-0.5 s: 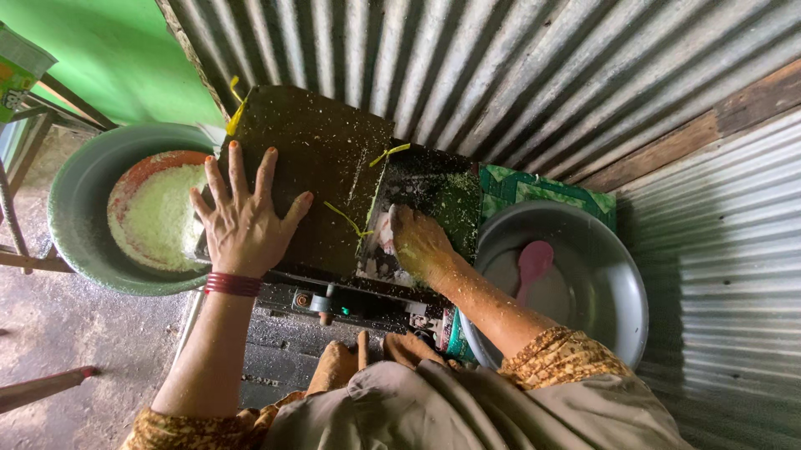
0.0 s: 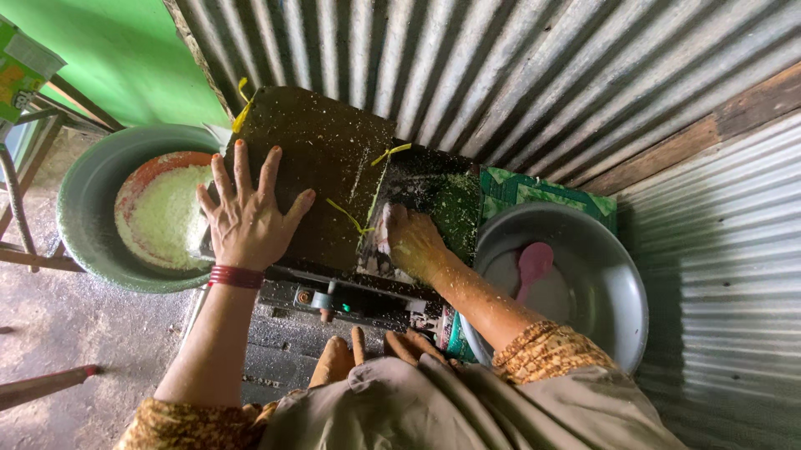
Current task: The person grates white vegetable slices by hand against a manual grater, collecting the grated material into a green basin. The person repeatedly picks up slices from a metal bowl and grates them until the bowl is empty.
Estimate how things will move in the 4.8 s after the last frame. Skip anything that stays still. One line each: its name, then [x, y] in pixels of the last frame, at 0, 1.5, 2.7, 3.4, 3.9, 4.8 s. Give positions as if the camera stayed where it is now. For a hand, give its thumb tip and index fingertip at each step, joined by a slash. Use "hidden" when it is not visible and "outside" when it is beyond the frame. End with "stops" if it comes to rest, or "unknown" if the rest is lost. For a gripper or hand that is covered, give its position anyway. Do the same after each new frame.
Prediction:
white vegetable slice: [386, 229] [385, 231] [387, 233] [435, 211] hidden hidden
left hand: [311, 197]/[273, 148] [312, 199]/[274, 149] [316, 196]/[277, 147] [319, 191]/[276, 144] [235, 324]/[205, 298] outside
right hand: [383, 242]/[390, 216] [393, 241]/[393, 245] [390, 235]/[392, 230] [431, 201]/[432, 187] [296, 375]/[290, 370] [277, 296]/[294, 289]

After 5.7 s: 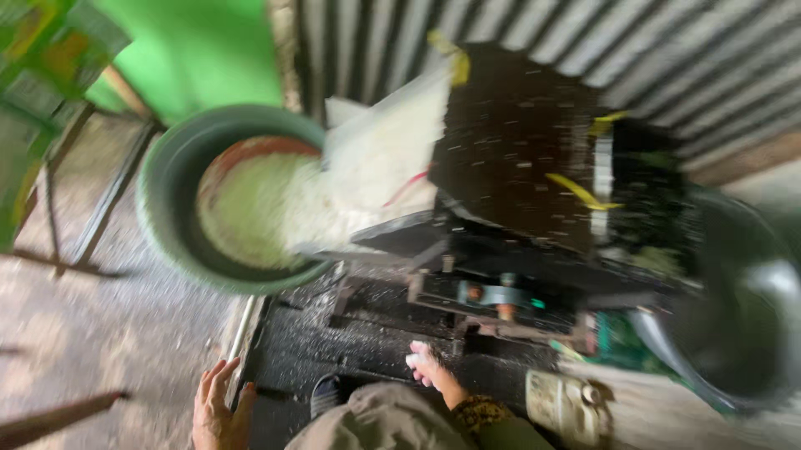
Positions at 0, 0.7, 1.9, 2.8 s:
pink plastic spoon: [660, 308] [660, 308] [662, 286] [704, 129]
large grey metal bowl: [723, 306] [723, 306] [742, 338] outside
left hand: [252, 387]/[234, 358] [598, 265]/[608, 226] [698, 318]/[694, 316] [800, 209]/outside
right hand: [405, 357]/[410, 338] [705, 426]/[741, 420] outside outside

